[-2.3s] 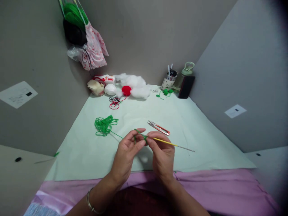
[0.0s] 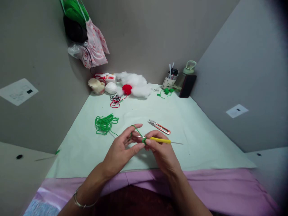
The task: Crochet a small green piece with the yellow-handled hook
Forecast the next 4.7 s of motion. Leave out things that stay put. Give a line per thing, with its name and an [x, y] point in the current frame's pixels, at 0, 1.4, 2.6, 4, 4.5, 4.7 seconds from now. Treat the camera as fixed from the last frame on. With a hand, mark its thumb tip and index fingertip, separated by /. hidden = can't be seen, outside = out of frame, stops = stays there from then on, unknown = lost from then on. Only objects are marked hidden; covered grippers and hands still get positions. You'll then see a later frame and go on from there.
yellow-handled crochet hook: [159, 140] [164, 143] [170, 152] [170, 137] [154, 167] [175, 145]
right hand: [145, 141]/[148, 140] [146, 137]/[150, 138] [152, 145]/[144, 141] [160, 137]/[152, 139] [148, 148]/[139, 143] [158, 141]/[150, 140]

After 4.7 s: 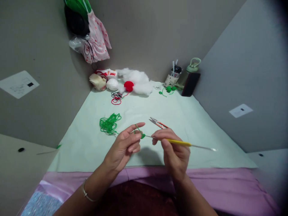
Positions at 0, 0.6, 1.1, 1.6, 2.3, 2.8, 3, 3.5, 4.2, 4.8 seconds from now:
yellow-handled crochet hook: [178, 142] [178, 137] [176, 135] [175, 138] [173, 140] [174, 163] [155, 163] [173, 145] [171, 139] [176, 145]
loose green yarn bundle: [109, 124] [109, 124] [109, 124] [110, 125] [112, 125] [112, 125] [112, 125] [115, 129] stops
right hand: [160, 139]/[152, 137] [162, 135]/[155, 133] [164, 137]/[155, 137] [160, 136]/[154, 136] [158, 135]/[153, 135] [154, 146]/[147, 142] [149, 147]/[140, 141] [154, 141]/[148, 137] [158, 136]/[152, 134] [159, 141]/[151, 140]

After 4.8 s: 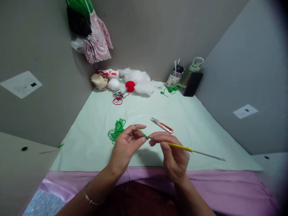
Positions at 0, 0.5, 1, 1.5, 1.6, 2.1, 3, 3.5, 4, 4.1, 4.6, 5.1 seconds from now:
yellow-handled crochet hook: [178, 146] [175, 152] [171, 162] [160, 169] [162, 171] [177, 167] [178, 162] [179, 165] [177, 160] [175, 162] [171, 149] [172, 164]
left hand: [147, 136]/[145, 127] [145, 139]/[146, 128] [147, 139]/[146, 125] [149, 141]/[146, 127] [150, 142]/[147, 127] [149, 140]/[145, 126] [145, 139]/[142, 126] [141, 139]/[145, 131] [141, 138]/[144, 129] [140, 139]/[146, 130] stops
right hand: [161, 141]/[153, 141] [156, 145]/[148, 145] [153, 144]/[146, 143] [150, 151]/[145, 144] [150, 151]/[145, 145] [156, 150]/[151, 146] [159, 151]/[153, 147] [158, 152]/[151, 148] [157, 148]/[150, 147] [156, 149]/[149, 147] [156, 142]/[151, 141] [153, 150]/[147, 147]

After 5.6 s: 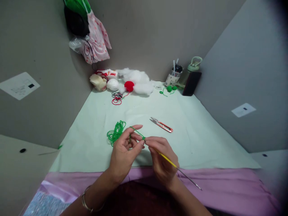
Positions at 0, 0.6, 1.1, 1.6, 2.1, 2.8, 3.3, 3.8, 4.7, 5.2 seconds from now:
yellow-handled crochet hook: [168, 161] [178, 151] [172, 142] [172, 141] [168, 138] [165, 152] [172, 134] [176, 139] [179, 140] [175, 163]
small green crochet piece: [144, 139] [143, 142] [146, 143] [146, 142] [148, 141] [144, 136] [141, 137] [139, 133] [145, 140] [143, 138]
loose green yarn bundle: [116, 133] [117, 134] [117, 134] [118, 135] [118, 135] [118, 135] [120, 134] [123, 132] stops
left hand: [145, 139]/[141, 127] [144, 140]/[142, 125] [146, 143]/[147, 130] [149, 142]/[147, 126] [149, 141]/[147, 126] [147, 135]/[142, 122] [144, 135]/[143, 126] [144, 135]/[145, 126] [147, 140]/[145, 128] [143, 139]/[145, 130]
right hand: [151, 147]/[144, 143] [160, 145]/[154, 143] [158, 140]/[153, 141] [160, 140]/[154, 140] [156, 137]/[150, 135] [152, 138]/[146, 136] [163, 132]/[158, 133] [160, 136]/[155, 134] [164, 139]/[156, 139] [154, 149]/[146, 147]

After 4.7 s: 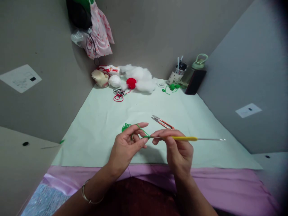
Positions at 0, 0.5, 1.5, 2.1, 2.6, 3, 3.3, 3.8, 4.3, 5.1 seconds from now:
yellow-handled crochet hook: [183, 139] [178, 162] [176, 148] [175, 138] [183, 143] [162, 169] [180, 138] [184, 137] [176, 132] [183, 145]
small green crochet piece: [147, 137] [146, 135] [148, 135] [149, 138] [146, 136] [147, 138] [147, 136] [144, 131] [149, 137] [144, 134]
loose green yarn bundle: [126, 130] [126, 130] [134, 152] [136, 149] [136, 149] [128, 130] [140, 151] stops
left hand: [149, 138]/[147, 125] [145, 136]/[148, 127] [152, 137]/[150, 124] [151, 138]/[150, 127] [148, 137]/[148, 126] [151, 140]/[148, 124] [150, 136]/[148, 122] [147, 132]/[146, 124] [149, 135]/[149, 126] [147, 133]/[148, 124]
right hand: [167, 137]/[159, 137] [156, 147]/[149, 145] [155, 140]/[149, 136] [160, 135]/[155, 134] [164, 140]/[156, 139] [152, 147]/[145, 143] [163, 136]/[158, 136] [164, 135]/[159, 133] [166, 132]/[158, 133] [163, 139]/[156, 136]

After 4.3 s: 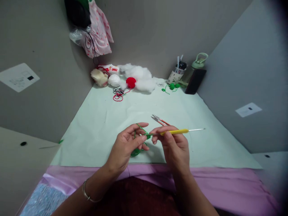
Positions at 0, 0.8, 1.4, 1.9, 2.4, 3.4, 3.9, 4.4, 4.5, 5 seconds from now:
yellow-handled crochet hook: [176, 132] [182, 145] [182, 138] [181, 152] [181, 137] [176, 140] [178, 138] [178, 134] [181, 139] [181, 152]
small green crochet piece: [148, 136] [144, 133] [144, 131] [146, 133] [149, 136] [147, 136] [146, 136] stops
loose green yarn bundle: [136, 151] [136, 151] [136, 151] [136, 151] [136, 151] [136, 151] [136, 151] [136, 151] [136, 151] [133, 140]
left hand: [149, 135]/[148, 125] [147, 133]/[147, 123] [146, 130]/[146, 124] [149, 133]/[147, 125] [151, 135]/[145, 119] [150, 136]/[147, 122] [148, 133]/[147, 125] [147, 137]/[147, 126] stops
right hand: [165, 132]/[157, 132] [163, 139]/[156, 136] [163, 134]/[157, 133] [159, 140]/[154, 135] [167, 135]/[160, 134] [161, 136]/[155, 135] [162, 135]/[155, 135] [167, 134]/[158, 134] [166, 137]/[158, 136] [158, 144]/[150, 142]

